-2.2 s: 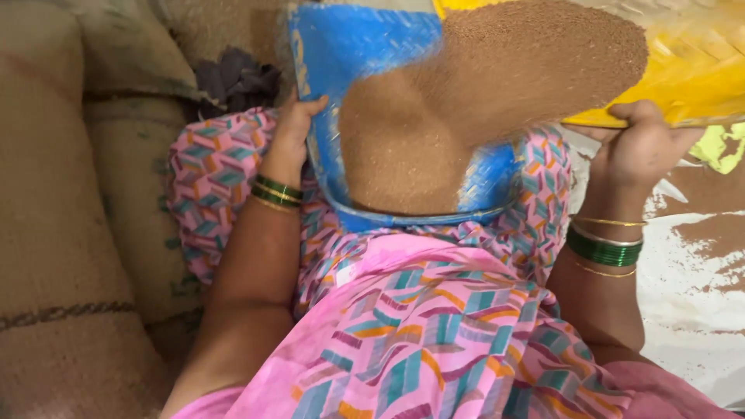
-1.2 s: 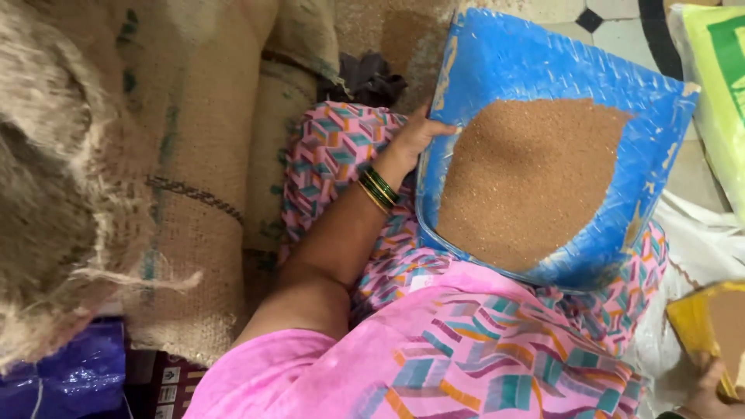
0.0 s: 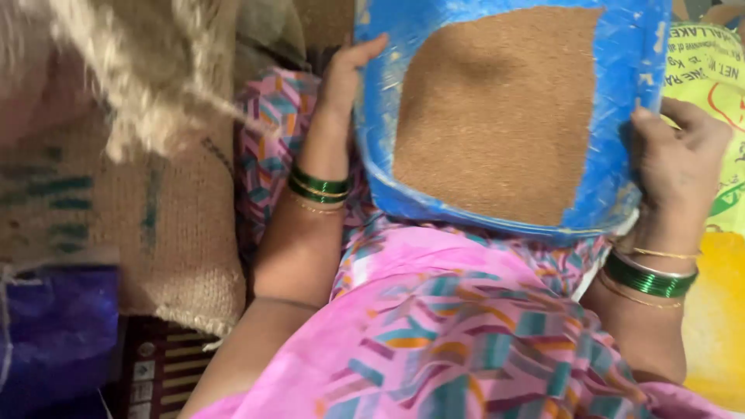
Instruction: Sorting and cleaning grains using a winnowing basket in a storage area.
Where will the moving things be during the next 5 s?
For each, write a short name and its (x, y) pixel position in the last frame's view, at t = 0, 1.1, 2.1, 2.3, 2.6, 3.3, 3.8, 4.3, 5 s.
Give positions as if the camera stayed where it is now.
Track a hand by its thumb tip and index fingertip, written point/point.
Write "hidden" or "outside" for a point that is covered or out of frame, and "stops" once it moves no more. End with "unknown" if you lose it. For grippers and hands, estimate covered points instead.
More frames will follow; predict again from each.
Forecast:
blue winnowing basket: (506, 102) (480, 115) outside (468, 51) (493, 29) outside outside (488, 24) outside
left hand: (385, 44)/(401, 44) (390, 106)/(392, 108) (402, 23)/(399, 16) (382, 54)/(382, 50) (391, 48)/(391, 45) outside (402, 27)/(401, 19) (393, 41)/(386, 36) (411, 6)/outside
right hand: (634, 118)/(632, 115) (549, 158)/(546, 154) (588, 82)/(594, 68) (530, 108)/(533, 99) (560, 79)/(565, 66) (598, 36)/(613, 18) (577, 72)/(580, 62) (554, 79)/(557, 67) (609, 47)/(618, 29)

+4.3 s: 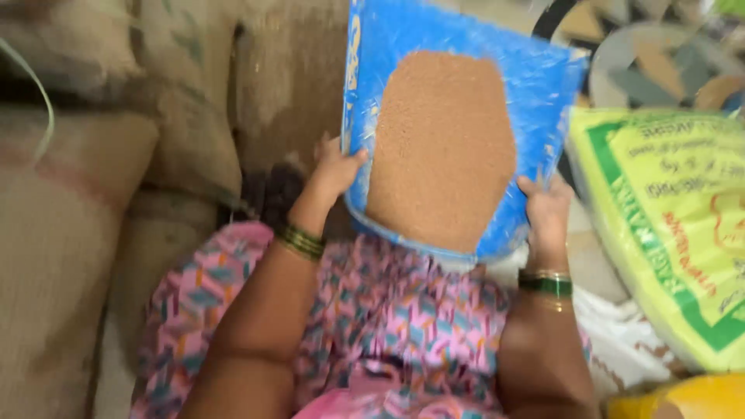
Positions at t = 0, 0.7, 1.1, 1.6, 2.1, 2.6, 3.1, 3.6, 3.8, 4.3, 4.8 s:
blue winnowing basket: (454, 134) (502, 92) (459, 133) (448, 164) (455, 157) (469, 136) (452, 142) (485, 133) (463, 160) (478, 147) (474, 137)
left hand: (368, 150)/(363, 143) (381, 125)/(384, 114) (380, 138)/(381, 132) (374, 172)/(374, 164) (369, 163)/(365, 161) (377, 152)/(378, 139) (371, 168)/(371, 153) (375, 168)/(376, 154) (380, 163)/(379, 155) (392, 157)/(390, 147) (388, 155)/(391, 144)
right hand: (522, 180)/(523, 168) (566, 157)/(572, 141) (521, 170)/(520, 165) (509, 197)/(508, 191) (521, 193)/(519, 185) (532, 185)/(535, 175) (522, 187)/(523, 184) (551, 200)/(556, 196) (524, 194)/(525, 187) (547, 188)/(551, 180) (542, 192)/(545, 186)

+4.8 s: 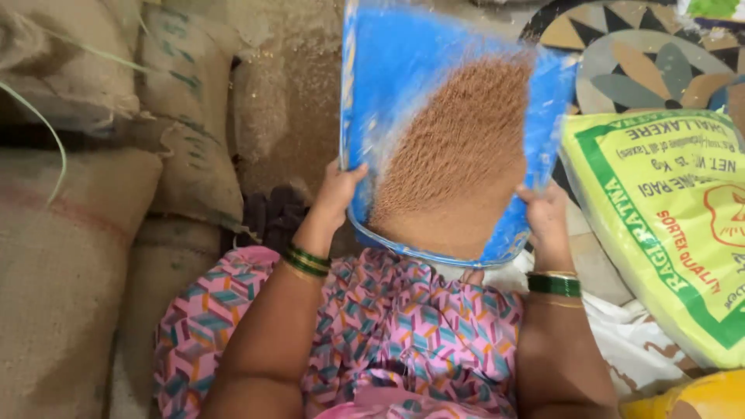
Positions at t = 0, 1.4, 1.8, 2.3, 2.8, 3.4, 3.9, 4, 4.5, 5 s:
blue winnowing basket: (449, 140) (455, 136) (439, 154) (443, 173) (447, 159) (456, 159) (446, 156) (448, 177) (440, 177) (460, 151)
left hand: (368, 167)/(370, 156) (379, 159)/(380, 147) (369, 165)/(371, 156) (366, 191)/(367, 186) (363, 189)/(364, 179) (377, 175)/(378, 166) (377, 167)/(379, 155) (377, 178)/(380, 170) (363, 202)/(362, 192) (370, 185)/(371, 171)
right hand: (521, 186)/(524, 180) (522, 176)/(523, 169) (507, 175)/(507, 170) (509, 201)/(505, 193) (513, 202)/(516, 193) (521, 192)/(521, 181) (519, 194)/(517, 185) (518, 197)/(520, 191) (507, 205)/(507, 194) (531, 201)/(535, 194)

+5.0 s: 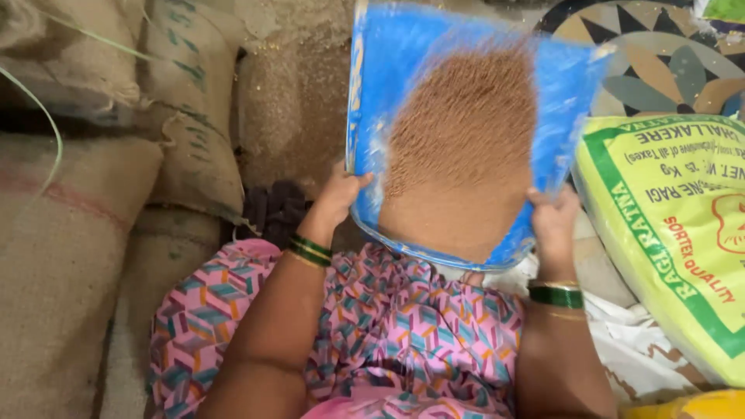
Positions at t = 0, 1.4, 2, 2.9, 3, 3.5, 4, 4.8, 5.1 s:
blue winnowing basket: (463, 140) (458, 151) (462, 137) (453, 162) (464, 144) (448, 173) (455, 168) (477, 141) (459, 158)
left hand: (373, 170)/(374, 157) (373, 179)/(373, 168) (380, 167)/(380, 146) (378, 172)/(380, 166) (382, 169)/(382, 162) (372, 188)/(373, 182) (373, 180)/(376, 167) (386, 167)/(388, 149) (380, 175)/(383, 164)
right hand: (531, 191)/(535, 185) (521, 187)/(521, 172) (525, 184)/(527, 175) (520, 185)/(520, 179) (530, 181)/(536, 173) (514, 196)/(512, 186) (523, 192)/(521, 186) (542, 185)/(542, 171) (527, 189)/(527, 182)

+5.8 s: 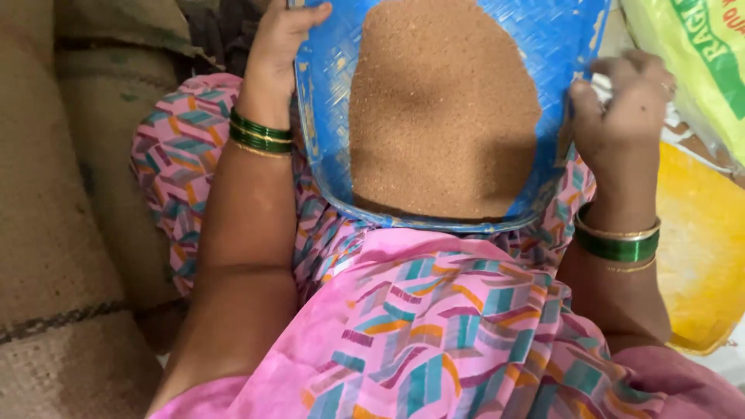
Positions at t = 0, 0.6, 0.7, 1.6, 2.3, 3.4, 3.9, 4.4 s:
left hand: (330, 6)/outside (328, 5)/outside (328, 5)/outside (326, 3)/outside (326, 14)/outside outside outside outside
right hand: (597, 81)/(612, 69) (478, 90)/(480, 89) outside/(560, 6) (423, 79)/(418, 77) (429, 83)/(406, 82) (420, 100)/(373, 94) (394, 19)/(369, 7) (390, 80)/(391, 71)

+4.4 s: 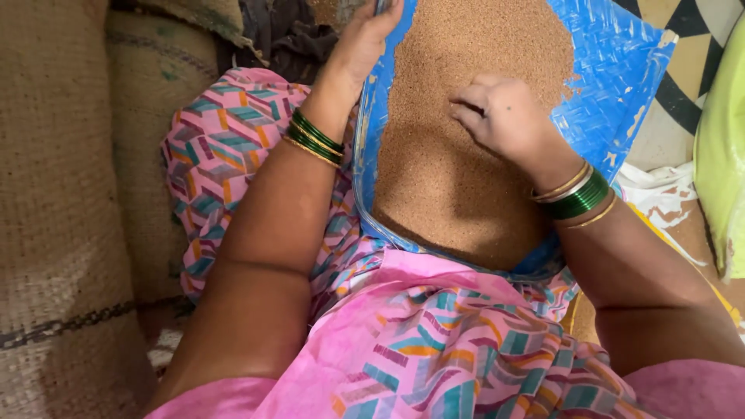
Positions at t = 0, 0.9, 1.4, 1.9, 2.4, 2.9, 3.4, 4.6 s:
left hand: (397, 6)/(411, 4) (400, 10)/outside outside/(410, 14) (409, 19)/outside (410, 19)/(419, 3) (411, 25)/outside (412, 27)/(417, 4) (406, 21)/(412, 20)
right hand: (453, 112)/(456, 104) (513, 31)/(516, 23) (461, 154)/(444, 106) (530, 197)/(517, 192) (442, 201)/(417, 187) (450, 73)/(449, 66) (495, 57)/(491, 34) (467, 174)/(447, 124)

